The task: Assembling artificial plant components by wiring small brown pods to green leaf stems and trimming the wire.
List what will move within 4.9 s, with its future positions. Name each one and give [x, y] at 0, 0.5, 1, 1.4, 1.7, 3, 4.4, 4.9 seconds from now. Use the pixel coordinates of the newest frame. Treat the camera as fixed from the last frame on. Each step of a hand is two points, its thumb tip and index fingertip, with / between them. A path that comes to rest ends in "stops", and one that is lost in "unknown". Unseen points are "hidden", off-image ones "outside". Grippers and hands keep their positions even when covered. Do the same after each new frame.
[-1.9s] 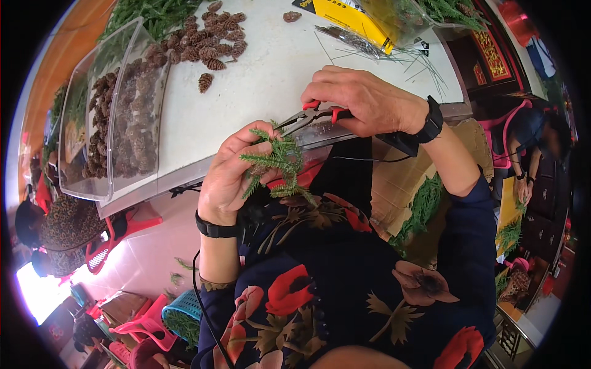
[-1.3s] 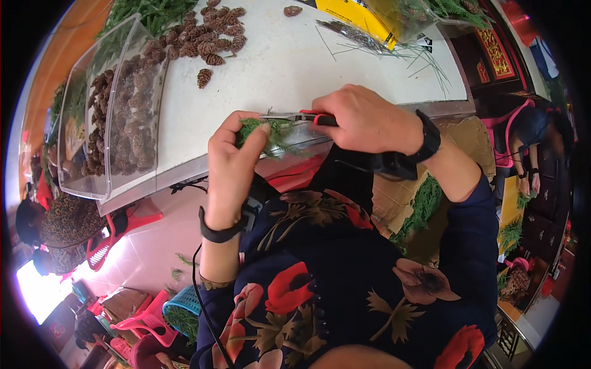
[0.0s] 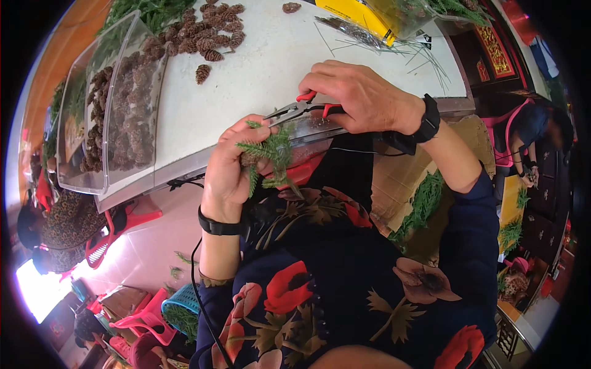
red and black needle-nose pliers: [303, 108] [303, 112] [305, 103] [299, 108] [296, 108] [296, 112] [286, 88] [297, 97]
green sprig with brown pod: [272, 154] [269, 155] [266, 150] [268, 154] [257, 132] [255, 133] [271, 127] [256, 123]
left hand: [258, 128]/[263, 121] [258, 130]/[265, 119] [254, 124]/[261, 121] [260, 125]/[264, 119] [261, 118]/[257, 110] [255, 119]/[253, 114] [260, 118]/[265, 107] [261, 122]/[255, 104]
right hand: [324, 108]/[312, 93] [323, 119]/[315, 107] [323, 110]/[313, 93] [323, 106]/[313, 92] [315, 126]/[323, 117] [311, 126]/[327, 114] [323, 67]/[321, 60] [324, 112]/[319, 95]

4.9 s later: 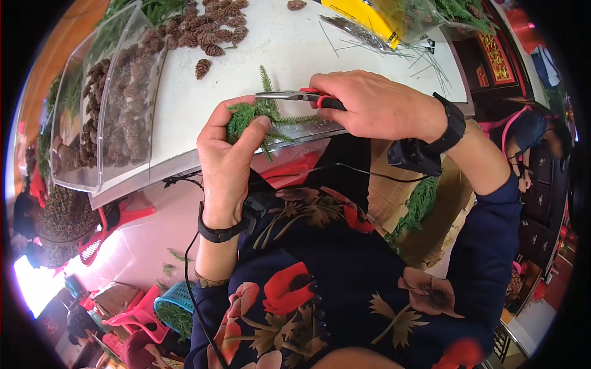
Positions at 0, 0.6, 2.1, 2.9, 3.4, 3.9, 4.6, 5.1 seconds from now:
red and black needle-nose pliers: [300, 96] [308, 103] [303, 111] [303, 114] [300, 115] [302, 116] [302, 114] [308, 111]
green sprig with brown pod: [258, 121] [263, 127] [269, 139] [269, 144] [264, 141] [264, 138] [260, 135] [260, 124]
left hand: [263, 120]/[258, 101] [265, 122]/[266, 106] [264, 130]/[268, 117] [263, 134]/[267, 120] [265, 136]/[266, 117] [265, 133]/[261, 109] [268, 137]/[250, 102] [261, 136]/[252, 108]
right hand: [327, 112]/[322, 95] [335, 122]/[329, 104] [340, 125]/[333, 106] [322, 131]/[330, 115] [325, 135]/[326, 116] [326, 131]/[330, 114] [318, 132]/[327, 118] [317, 132]/[324, 126]

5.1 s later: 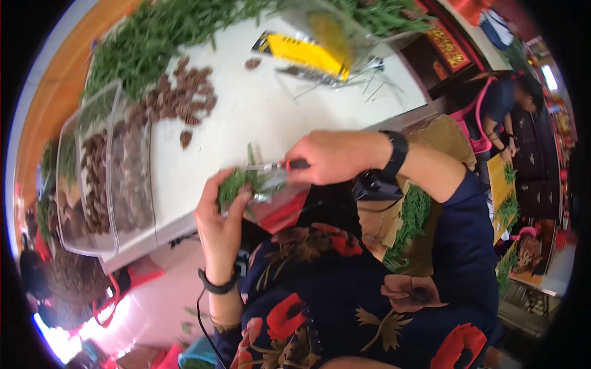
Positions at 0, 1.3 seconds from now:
left hand: [246, 195]/[234, 172] [215, 172]/[208, 167]
right hand: [291, 182]/[297, 174] outside

